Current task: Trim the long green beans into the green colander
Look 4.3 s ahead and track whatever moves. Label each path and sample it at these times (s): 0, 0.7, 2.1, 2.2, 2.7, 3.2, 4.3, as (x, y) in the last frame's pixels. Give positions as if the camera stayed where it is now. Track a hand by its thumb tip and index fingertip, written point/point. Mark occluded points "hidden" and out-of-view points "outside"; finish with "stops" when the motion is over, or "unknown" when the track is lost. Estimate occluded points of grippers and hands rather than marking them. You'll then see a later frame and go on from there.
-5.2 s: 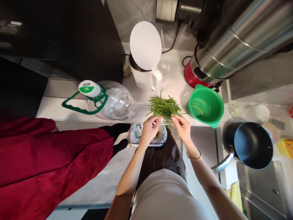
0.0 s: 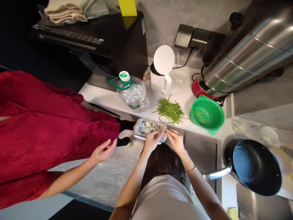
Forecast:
long green bean: (164, 131) (164, 134) (181, 126) (178, 127) (175, 127) (195, 125) (172, 131)
left hand: (163, 133)/(164, 135) (166, 137)/(165, 139) (142, 133)/(141, 134) (144, 134)/(145, 133) (159, 132)/(160, 132) (141, 130)/(142, 130) (171, 135)/(175, 134)
right hand: (168, 134)/(165, 130) (168, 138)/(164, 134) (196, 124)/(197, 124) (193, 124)/(194, 124) (187, 124)/(188, 123) (208, 125)/(209, 125) (174, 134)/(171, 131)

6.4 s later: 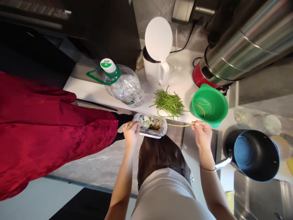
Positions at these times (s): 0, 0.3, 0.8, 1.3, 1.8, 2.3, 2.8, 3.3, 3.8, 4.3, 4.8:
long green bean: (179, 125) (193, 122) (192, 120) (203, 105) hidden hidden hidden hidden hidden hidden hidden
long green bean: hidden hidden hidden hidden (160, 115) (161, 124) (165, 127) (165, 131) (164, 130) (164, 133) (163, 130)
left hand: (139, 124)/(141, 123) (142, 126)/(140, 129) (150, 130)/(149, 126) (154, 126)/(155, 123) (157, 119)/(158, 118) (162, 121)/(162, 123) (164, 131)/(166, 130) (166, 135)/(166, 136) (162, 135)/(162, 135) (165, 134)/(164, 136) (162, 132)/(162, 132)
right hand: (195, 123)/(196, 123) (206, 122)/(206, 123) (200, 121)/(199, 122) (213, 112)/(210, 112) (160, 116)/(159, 115) (163, 128)/(161, 125) (170, 134)/(164, 129) (171, 133)/(163, 130) (169, 136)/(162, 133) (170, 137)/(164, 133) (166, 133)/(162, 132)

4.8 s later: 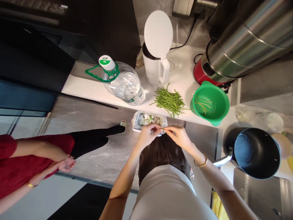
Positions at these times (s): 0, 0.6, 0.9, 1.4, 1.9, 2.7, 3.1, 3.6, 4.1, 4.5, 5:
long green bean: (163, 128) (163, 126) (172, 121) (183, 122) (169, 127) (168, 131) (176, 124) (179, 133) (167, 137) (173, 135) (179, 132)
left hand: (162, 130)/(162, 130) (162, 129)/(163, 127) (159, 132)/(160, 131) (138, 125)/(139, 125) (160, 125)/(162, 124) (169, 132)/(168, 133) (147, 125)/(147, 125) (147, 124)/(146, 127) (170, 128)/(171, 127) (168, 130)/(169, 132) (153, 125)/(153, 127)
right hand: (166, 131)/(162, 130) (165, 128)/(163, 125) (181, 117)/(181, 115) (196, 119)/(194, 116) (171, 129)/(172, 127) (170, 134)/(168, 132) (192, 121)/(194, 119) (189, 122)/(190, 120) (173, 129)/(172, 125) (174, 132)/(168, 128) (189, 119)/(189, 117)

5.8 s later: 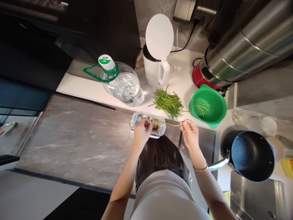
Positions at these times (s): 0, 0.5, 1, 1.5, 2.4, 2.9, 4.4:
long green bean: (170, 123) (172, 125) (171, 127) (177, 125) (175, 124) (171, 127) (197, 109)
left hand: (153, 123)/(150, 124) (159, 128)/(158, 125) (153, 127)/(154, 123) (167, 137)/(171, 134) (166, 138)/(170, 136) (163, 138)/(167, 137) (166, 133)/(168, 132)
right hand: (183, 123)/(185, 122) (185, 127)/(186, 126) (188, 126)/(188, 126) (175, 126)/(173, 121) (171, 129)/(173, 124) (167, 138)/(165, 131) (191, 117)/(190, 113)

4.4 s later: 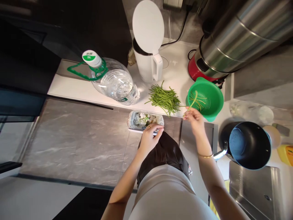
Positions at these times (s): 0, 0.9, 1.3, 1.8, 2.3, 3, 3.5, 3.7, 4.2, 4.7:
long green bean: hidden (172, 105) (183, 104) (173, 112) (167, 124) (157, 122) (158, 123) (153, 122) stops
left hand: (162, 130)/(164, 128) (171, 111)/(171, 104) (172, 103)/(173, 101) (172, 115)/(172, 112) (166, 127)/(168, 127) (145, 124)/(146, 125) (142, 123)/(143, 123) (149, 121)/(150, 120) (153, 123)/(153, 124) (153, 122)/(154, 124)
right hand: (187, 112)/(186, 108) (175, 103)/(174, 103) (189, 109)/(188, 109) (174, 117)/(172, 114) (172, 127)/(166, 125) (162, 118)/(160, 117) (160, 118)/(161, 117) (155, 123)/(156, 122) stops

